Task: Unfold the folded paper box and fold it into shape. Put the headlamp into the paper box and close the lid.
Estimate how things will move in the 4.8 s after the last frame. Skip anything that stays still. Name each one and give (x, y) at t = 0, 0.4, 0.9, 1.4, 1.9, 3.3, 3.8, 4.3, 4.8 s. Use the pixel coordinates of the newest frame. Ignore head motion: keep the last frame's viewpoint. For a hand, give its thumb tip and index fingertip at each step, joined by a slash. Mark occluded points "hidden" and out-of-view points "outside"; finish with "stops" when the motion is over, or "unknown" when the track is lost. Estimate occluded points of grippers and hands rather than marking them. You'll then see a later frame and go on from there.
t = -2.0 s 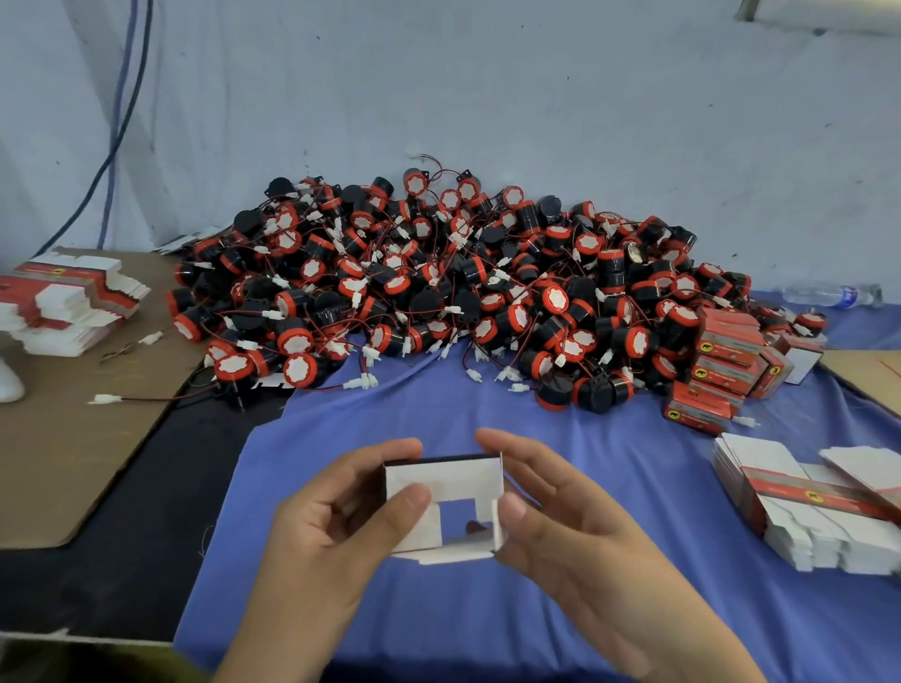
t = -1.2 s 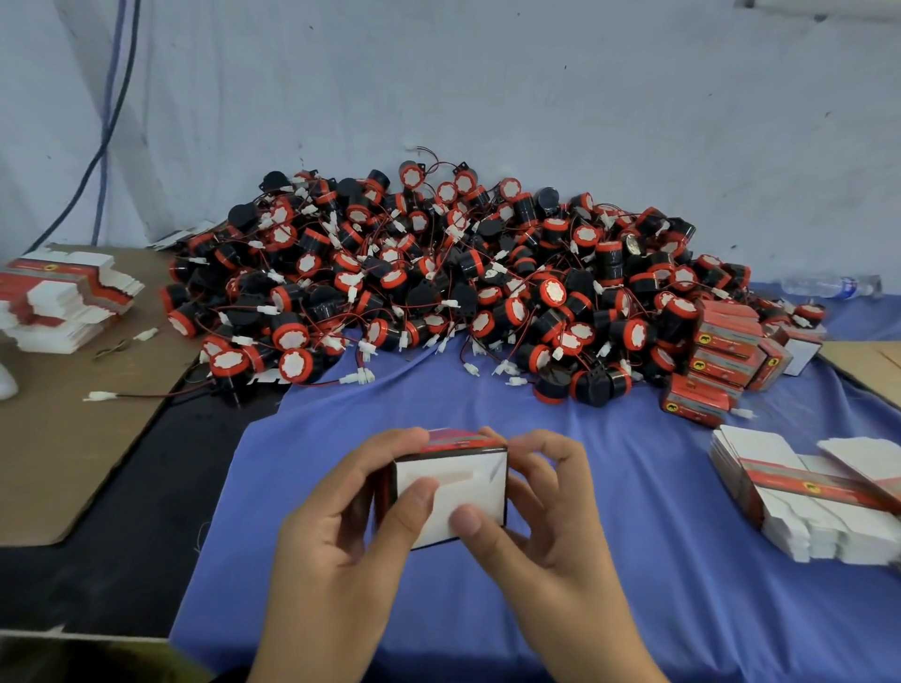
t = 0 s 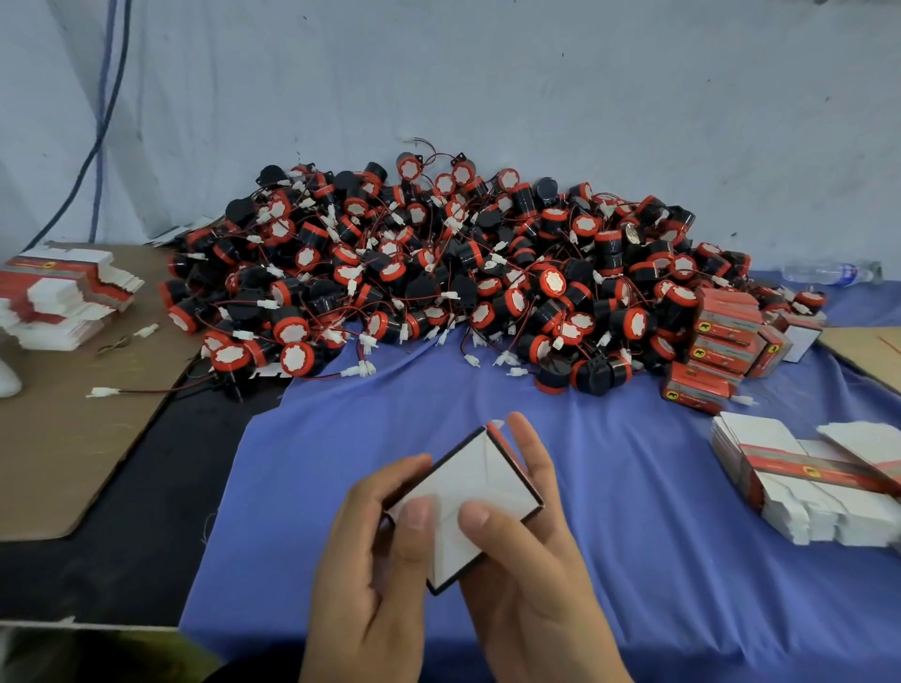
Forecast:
red and white paper box: (463, 507) (485, 473) (463, 492) (465, 491) (465, 491) (465, 491) (476, 472) (473, 478) (470, 466)
black and red headlamp: (553, 373) (553, 373) (553, 373) (553, 373) (551, 351) (469, 464) (465, 485) (460, 487) (430, 498)
left hand: (423, 510)/(432, 462) (487, 527)/(452, 440) (438, 524)/(423, 474) (424, 415)/(437, 397) (541, 379)/(542, 341) (472, 491)/(481, 436) (467, 494)/(467, 471) (443, 513)/(471, 459) (469, 503)/(471, 484)
right hand: (464, 533)/(506, 413) (434, 536)/(448, 411) (486, 523)/(497, 515) (554, 422)/(563, 394) (546, 400)/(559, 364) (499, 426)/(519, 446) (503, 460)/(516, 476) (494, 445)/(491, 448) (451, 460)/(450, 461)

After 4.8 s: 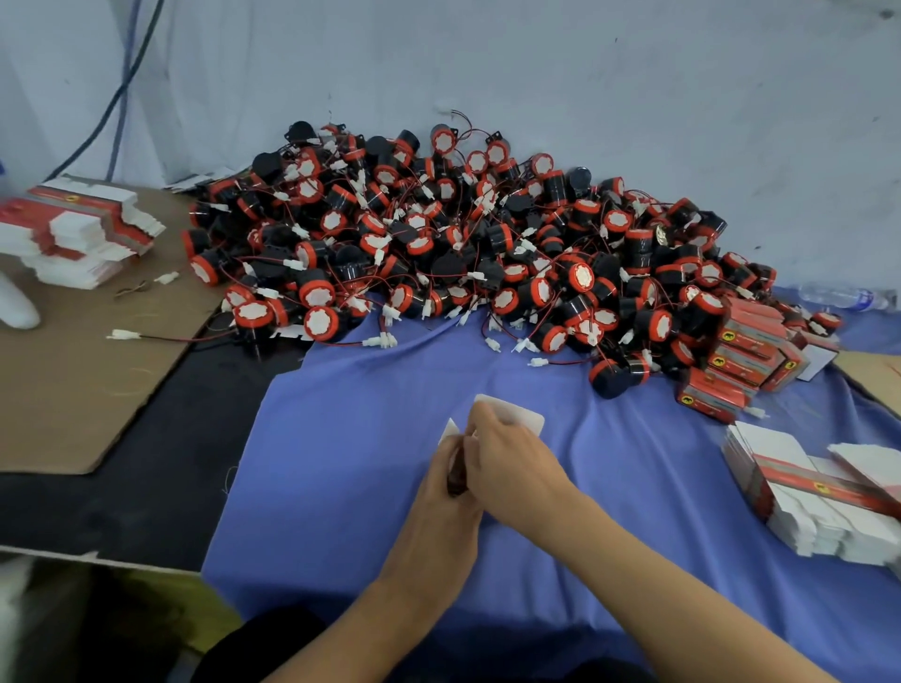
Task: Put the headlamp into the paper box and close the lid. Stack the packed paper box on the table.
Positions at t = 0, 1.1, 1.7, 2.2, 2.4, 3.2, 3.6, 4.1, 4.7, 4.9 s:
red and white paper box: (486, 448) (491, 456) (490, 470) (478, 485) (478, 496) (474, 503) (475, 499) (664, 389) (713, 374) (739, 365)
black and red headlamp: (458, 475) hidden (493, 486) hidden hidden hidden hidden hidden hidden hidden
left hand: (493, 483)/(496, 465) (473, 496)/(493, 450) (468, 455)/(459, 452) (470, 510)/(472, 467) (466, 506)/(479, 461) (458, 511)/(474, 480) (462, 513)/(479, 483) (660, 386)/(655, 385) (691, 395)/(709, 355) (750, 378)/(772, 343)
right hand: (478, 440)/(477, 441) (486, 452)/(476, 456) (522, 468)/(512, 443) (503, 510)/(504, 458) (504, 508)/(502, 458) (515, 516)/(497, 477) (522, 529)/(494, 487) (697, 421)/(701, 377) (731, 409)/(734, 359) (796, 397)/(783, 344)

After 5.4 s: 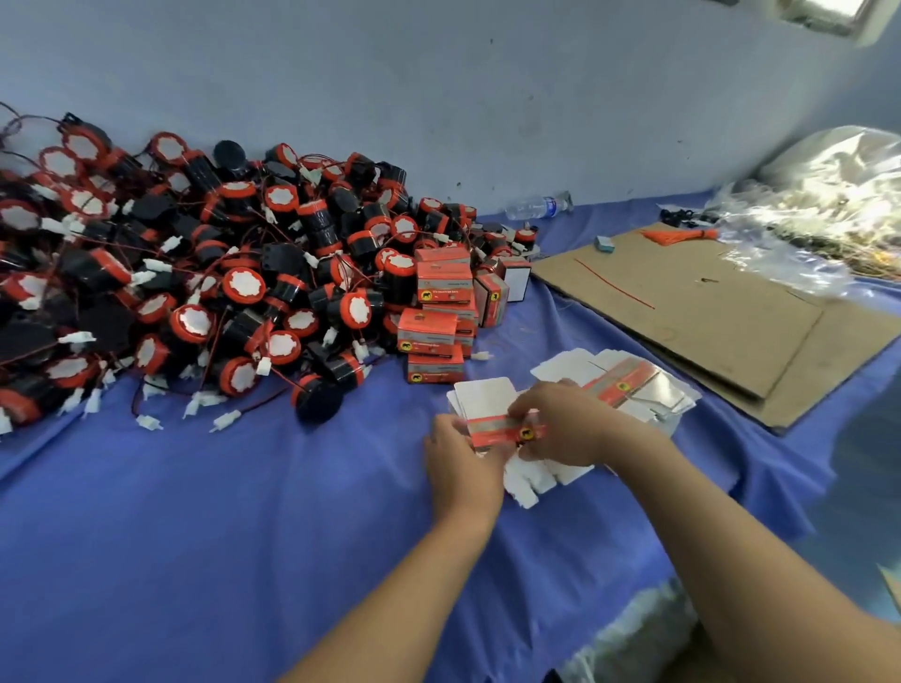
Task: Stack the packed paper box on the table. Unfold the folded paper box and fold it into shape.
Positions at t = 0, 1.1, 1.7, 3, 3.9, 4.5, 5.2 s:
red and white paper box: (504, 431) outside outside outside outside outside outside
left hand: (510, 436)/(471, 427) outside outside outside outside outside outside
right hand: (520, 447)/(511, 415) outside outside outside outside outside outside

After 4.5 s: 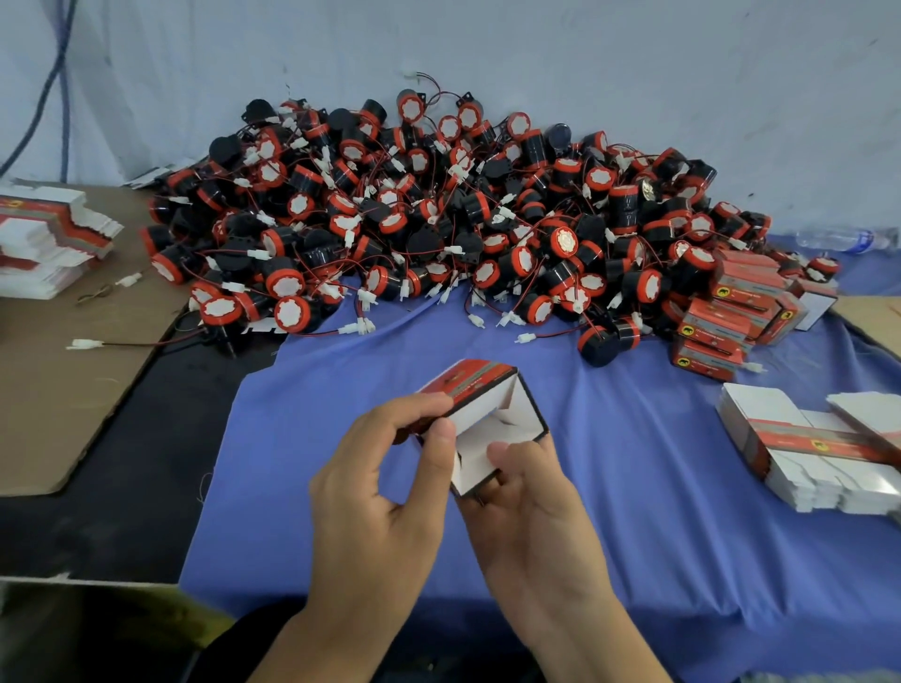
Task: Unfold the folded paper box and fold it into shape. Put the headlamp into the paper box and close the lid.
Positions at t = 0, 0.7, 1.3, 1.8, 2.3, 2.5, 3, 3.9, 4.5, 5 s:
red and white paper box: (481, 423) (487, 453) (495, 465) (491, 477) (476, 424) (471, 448) (481, 451) stops
black and red headlamp: (597, 346) (597, 346) (597, 346) (597, 346) (597, 346) (597, 346) (597, 346) (528, 330) (501, 355) (490, 440)
left hand: (443, 419)/(444, 398) (465, 474)/(465, 441) (451, 454)/(468, 457) (494, 475)/(471, 451) (461, 466)/(452, 418) (446, 487)/(443, 439) (438, 365)/(451, 361) (521, 333)/(511, 313) (507, 391)/(494, 333) (473, 470)/(496, 411)
right hand: (483, 455)/(481, 394) (485, 494)/(502, 399) (483, 482)/(508, 403) (470, 506)/(529, 388) (480, 470)/(504, 431) (482, 495)/(502, 464) (589, 374)/(616, 342) (548, 337)/(542, 321) (546, 341)/(557, 343) (530, 454)/(492, 405)

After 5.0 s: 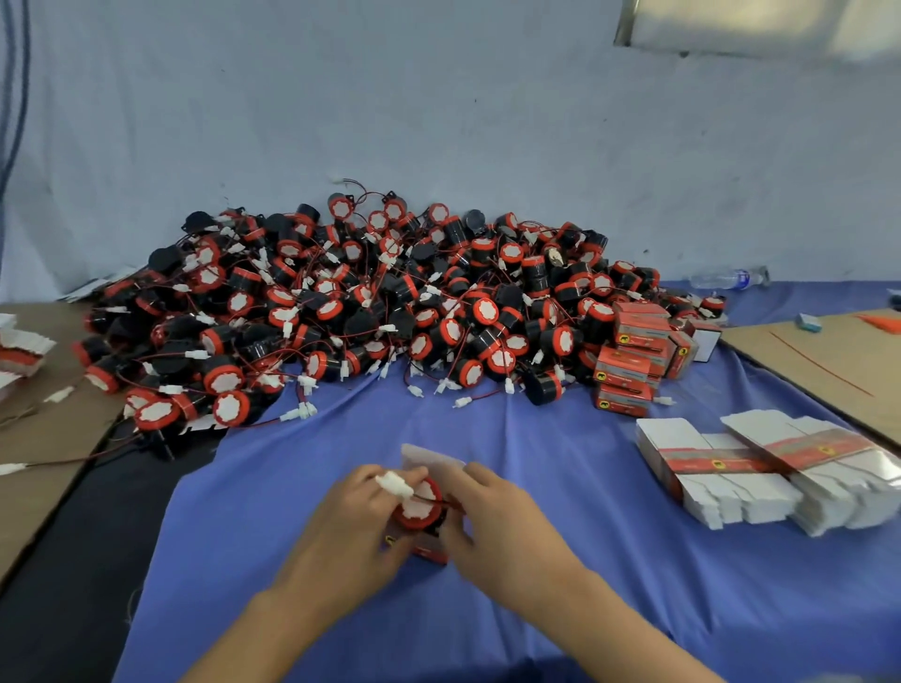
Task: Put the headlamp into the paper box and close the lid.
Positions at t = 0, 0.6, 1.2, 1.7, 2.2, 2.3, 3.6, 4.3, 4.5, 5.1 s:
red and white paper box: (428, 518) (428, 519) (427, 499) (427, 505) (426, 509) (426, 509) (408, 478) (411, 490) stops
black and red headlamp: (418, 506) (428, 523) hidden hidden hidden hidden (408, 476) hidden hidden hidden
left hand: (410, 538)/(425, 476) (413, 542)/(419, 518) (408, 557)/(425, 541) (395, 549)/(409, 542) (401, 548)/(377, 494) (399, 547)/(381, 502) (384, 468)/(380, 446) (388, 511)/(391, 481) (396, 517)/(395, 477) (390, 505)/(401, 477)
right hand: (453, 513)/(415, 471) (456, 492)/(455, 496) (412, 501)/(420, 505) (386, 499)/(405, 530) (407, 522)/(398, 527) (404, 525)/(396, 539) (436, 448)/(414, 451) (422, 500)/(420, 462) (418, 514)/(419, 463) (436, 503)/(417, 473)

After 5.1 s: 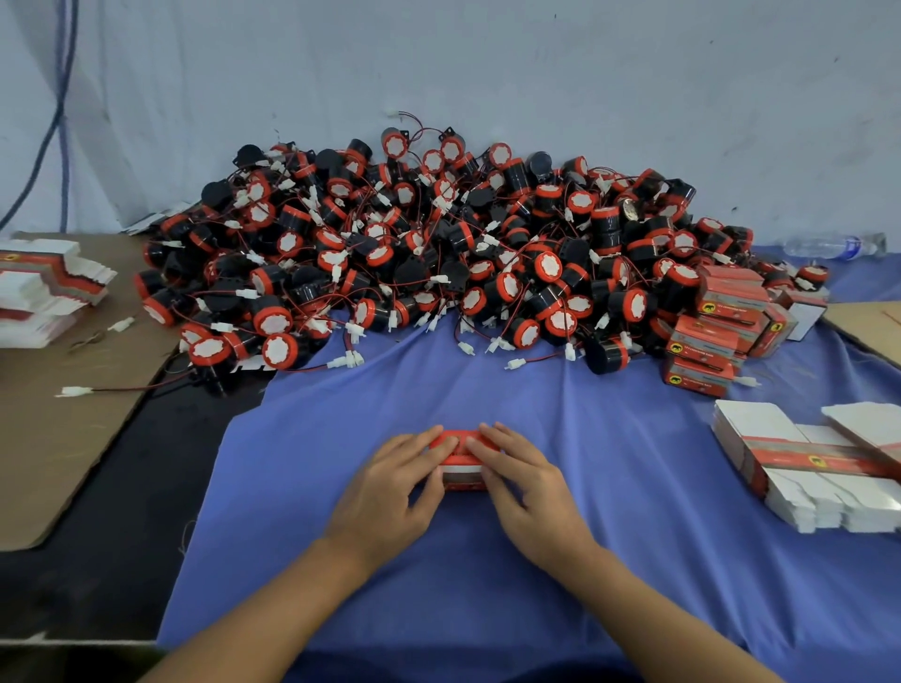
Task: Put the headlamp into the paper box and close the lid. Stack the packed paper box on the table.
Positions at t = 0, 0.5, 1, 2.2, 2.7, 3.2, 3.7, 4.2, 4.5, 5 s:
red and white paper box: (460, 459) (459, 460) (490, 444) (717, 310) stops
red and white paper box: (804, 459) (804, 459) (804, 459) (804, 459) (786, 451) (740, 413) (550, 401) (442, 489) stops
left hand: (439, 467)/(450, 438) (422, 484)/(442, 450) (482, 477)/(475, 418) (709, 335)/(725, 308) (778, 471)/(757, 449) (699, 428)/(714, 394) (565, 499)/(486, 360) (459, 541)/(450, 434) (444, 534)/(440, 411) (407, 488)/(417, 437)
right hand: (487, 469)/(469, 436) (507, 512)/(479, 453) (524, 507)/(516, 427) (790, 364)/(779, 308) (816, 481)/(799, 427) (739, 400)/(743, 399) (578, 374)/(565, 381) (479, 410)/(462, 443) (463, 468)/(441, 462) (458, 469)/(433, 458)

